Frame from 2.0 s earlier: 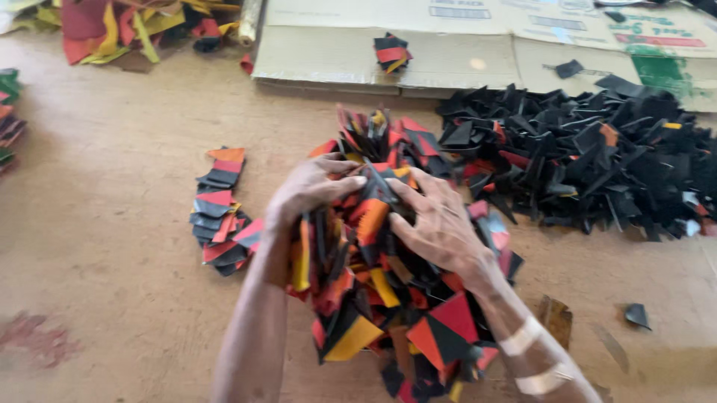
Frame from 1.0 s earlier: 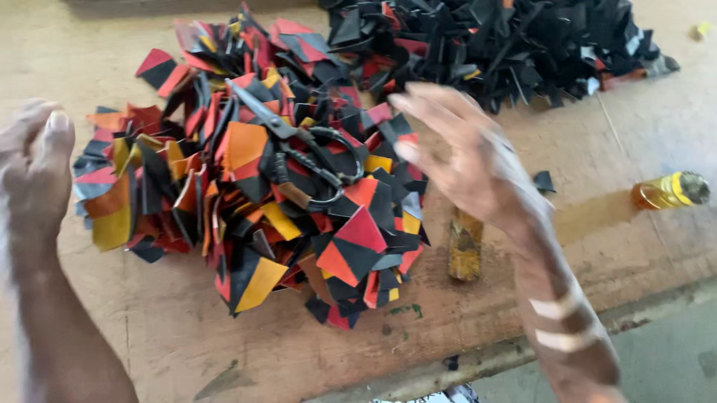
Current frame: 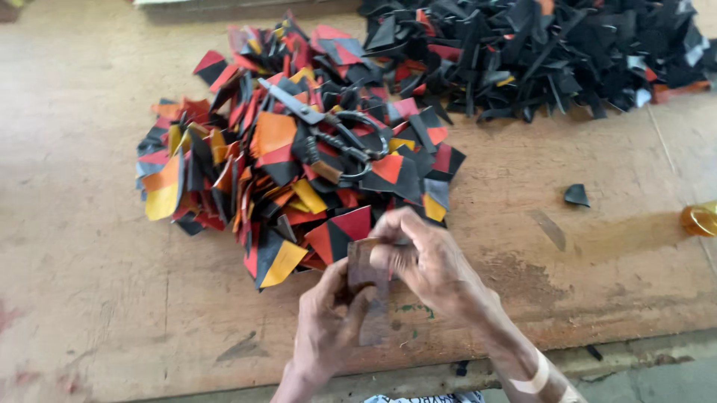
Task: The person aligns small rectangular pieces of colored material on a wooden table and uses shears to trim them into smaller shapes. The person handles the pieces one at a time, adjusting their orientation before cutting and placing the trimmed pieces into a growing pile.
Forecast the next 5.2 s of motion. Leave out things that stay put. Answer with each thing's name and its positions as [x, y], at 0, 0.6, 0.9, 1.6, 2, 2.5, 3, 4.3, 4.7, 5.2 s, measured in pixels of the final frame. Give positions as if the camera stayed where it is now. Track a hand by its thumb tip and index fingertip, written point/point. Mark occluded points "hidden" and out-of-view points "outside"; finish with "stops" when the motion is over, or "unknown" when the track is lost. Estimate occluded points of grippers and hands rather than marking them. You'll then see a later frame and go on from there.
brown rectangular template: [369, 291] [337, 295] [334, 299] [338, 264] [349, 251] [362, 239] [361, 235] [342, 237] [351, 241] [351, 244]
crimson, black and orange patchwork piece: [338, 233] [338, 233] [347, 243] [390, 293] [361, 248] [366, 233] [366, 230] [354, 231] [360, 238] [359, 241]
left hand: [373, 299]/[367, 264] [341, 293]/[338, 272] [328, 295]/[330, 279] [319, 276]/[344, 264] [348, 266]/[341, 241] [318, 251]/[339, 234] [350, 249]/[345, 233] [343, 261]/[345, 246] [348, 266]/[347, 248] [346, 262]/[352, 256]
right hand: [379, 253]/[384, 232] [362, 248]/[361, 208] [359, 245]/[366, 219] [387, 251]/[381, 237] [390, 214]/[377, 204] [383, 212]/[376, 200] [384, 214]/[378, 203] [370, 210]/[363, 199] [373, 216]/[366, 210] [367, 217]/[364, 212]

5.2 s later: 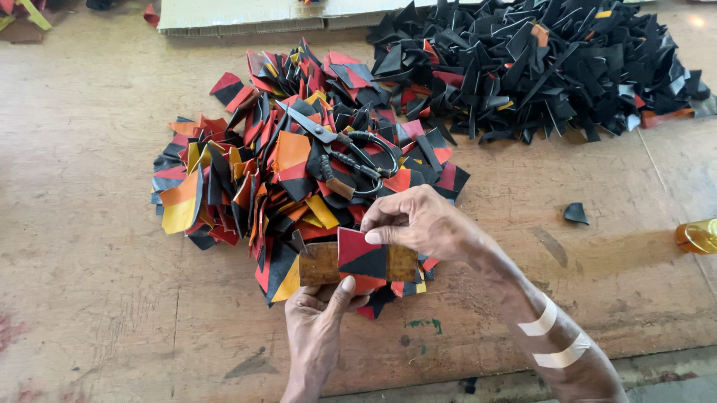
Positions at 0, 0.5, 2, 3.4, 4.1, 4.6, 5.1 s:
metal shears with black wrapped handles: [342, 143] [341, 140] [440, 240] [433, 235] [445, 228] [445, 217] [466, 229]
brown rectangular template: [357, 263] [442, 287] stops
crimson, black and orange patchwork piece: [362, 260] [361, 257] [390, 146] [395, 142] [416, 155] [421, 166] [401, 168]
left hand: [350, 280]/[354, 274] [366, 283]/[328, 267] [404, 162]/[394, 126] [412, 162]/[403, 123] [431, 177]/[425, 135] [436, 188]/[426, 147] [388, 165]/[380, 151]
right hand: [369, 236]/[366, 231] [364, 180]/[374, 156] [422, 268]/[424, 248] [425, 250]/[429, 253] [426, 235]/[435, 241] [427, 225]/[433, 237] [440, 240]/[441, 237]

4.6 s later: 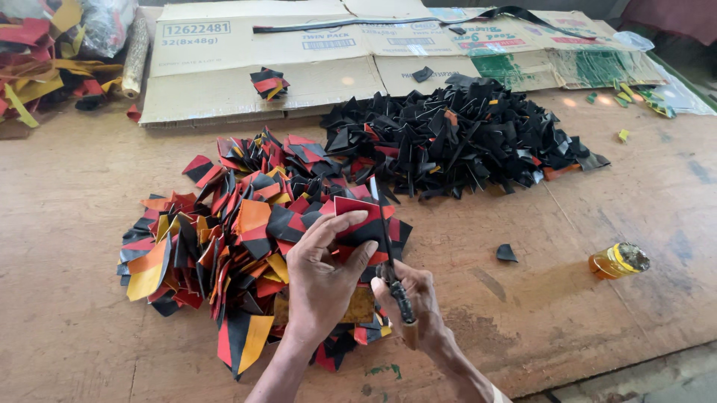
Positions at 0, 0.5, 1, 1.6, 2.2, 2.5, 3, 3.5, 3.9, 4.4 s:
metal shears with black wrapped handles: [390, 271] [409, 280] [391, 286] [383, 287] [383, 285] [381, 281] [385, 280] [391, 273] [392, 278] [390, 283]
crimson, black and orange patchwork piece: [358, 225] [346, 229] [340, 211] [341, 196] [338, 195] [337, 195] [344, 200] [360, 218] [357, 217] [354, 215]
left hand: [374, 243]/[361, 209] [334, 227]/[326, 215] [352, 227]/[338, 196] [359, 216]/[339, 184] [357, 215]/[338, 181] [355, 217]/[336, 182] [362, 224]/[344, 187] [376, 244]/[361, 208] [374, 242]/[357, 207] [370, 236]/[355, 202]
right hand: [377, 280]/[384, 291] [390, 293]/[392, 291] [374, 309]/[380, 306] [365, 305]/[374, 302] [368, 296]/[380, 304] [366, 292]/[379, 301] [371, 283]/[378, 292] [374, 285]/[381, 286] [372, 296]/[376, 289] [372, 298]/[378, 296]

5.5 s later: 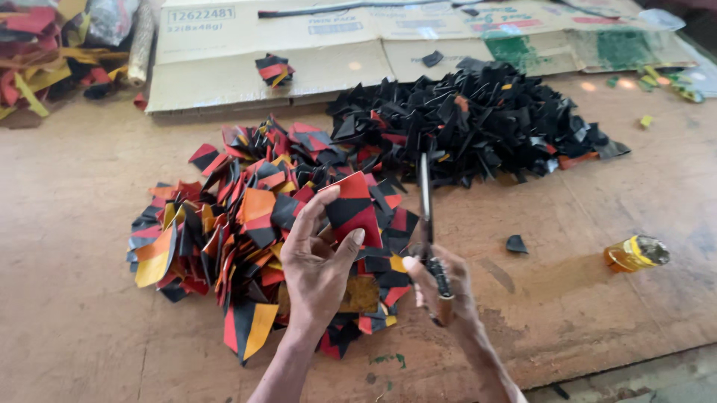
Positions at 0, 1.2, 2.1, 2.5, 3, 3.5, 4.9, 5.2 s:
metal shears with black wrapped handles: [429, 252] [406, 267] [406, 267] [443, 275] [435, 266] [435, 266] [435, 266] [432, 271]
crimson, black and orange patchwork piece: [352, 210] [172, 261] [119, 236] [404, 298] [442, 285] [441, 280] [491, 258] [491, 258]
heap of multicolored patchwork pieces: [267, 228] [248, 243] [274, 225] stops
left hand: [363, 234]/[336, 189] [148, 251]/[153, 249] [114, 238]/[106, 240] [399, 284]/[400, 271] [441, 299]/[426, 247] [442, 301]/[436, 254] [457, 324]/[452, 318] [452, 325]/[455, 316]
right hand: [404, 263]/[411, 268] [241, 217]/[242, 207] [142, 231]/[128, 189] [454, 287]/[465, 272] [464, 283]/[471, 270] [527, 276]/[529, 258] [506, 287]/[509, 275] [459, 303]/[473, 283]

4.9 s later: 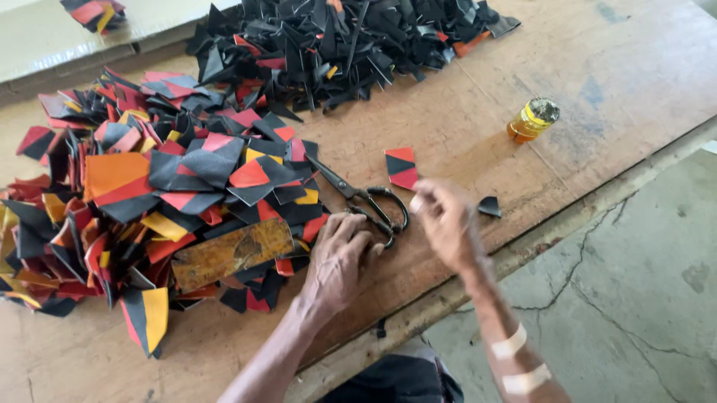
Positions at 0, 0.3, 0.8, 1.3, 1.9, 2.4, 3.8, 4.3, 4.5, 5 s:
metal shears with black wrapped handles: [361, 199] [355, 205] [380, 224] [379, 225] [397, 235] [403, 232] [403, 232] [398, 231] [401, 227] [430, 256]
brown rectangular template: [233, 254] [233, 254] [264, 252] [300, 292] [334, 300] stops
black patchwork piece with orange-red wedge: [258, 179] [258, 179] [258, 179] [258, 179] [268, 197] [311, 302] [321, 304] [321, 307] [322, 308] [304, 273]
left hand: [377, 249]/[371, 244] [368, 251]/[369, 242] [259, 281]/[244, 237] [293, 313]/[285, 287] [262, 204]/[249, 191] [312, 320]/[290, 294] [328, 341]/[291, 289] [322, 325]/[299, 283] [322, 326]/[304, 283] [295, 277]/[291, 267]
right hand: [418, 200]/[420, 188] [378, 228]/[388, 205] [394, 257]/[405, 232] [395, 255]/[406, 240] [410, 260]/[422, 235] [343, 294]/[342, 273] [360, 318]/[352, 284] [410, 254]/[423, 221] [416, 259]/[425, 231] [417, 308]/[417, 286]

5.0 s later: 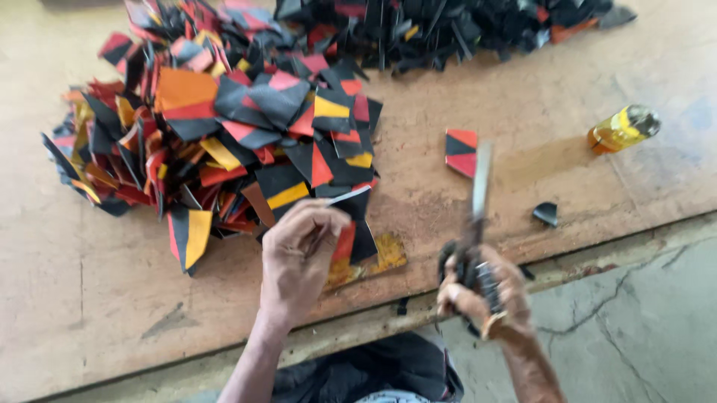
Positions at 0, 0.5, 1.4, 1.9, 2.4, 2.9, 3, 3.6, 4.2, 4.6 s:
metal shears with black wrapped handles: [475, 246] [403, 273] [405, 262] [408, 255] [408, 256] [411, 251] [413, 249] [417, 246] [409, 270] [404, 270]
black patchwork piece with orange-red wedge: [350, 229] [360, 183] [367, 183] [379, 193] [379, 194] [385, 200] [388, 203] [369, 201] [363, 186] [364, 176]
left hand: [343, 228]/[342, 218] [381, 200]/[371, 160] [388, 201]/[377, 164] [398, 210]/[380, 173] [396, 213]/[379, 176] [404, 222]/[385, 181] [405, 225]/[389, 185] [389, 212]/[372, 165] [360, 180]/[329, 149] [379, 184]/[366, 149]
right hand: [451, 292]/[455, 272] [387, 302]/[391, 277] [383, 275]/[395, 275] [387, 263]/[396, 264] [392, 263]/[396, 264] [386, 261]/[396, 261] [390, 259]/[399, 260] [396, 257]/[402, 260] [387, 289]/[390, 281] [380, 287]/[390, 278]

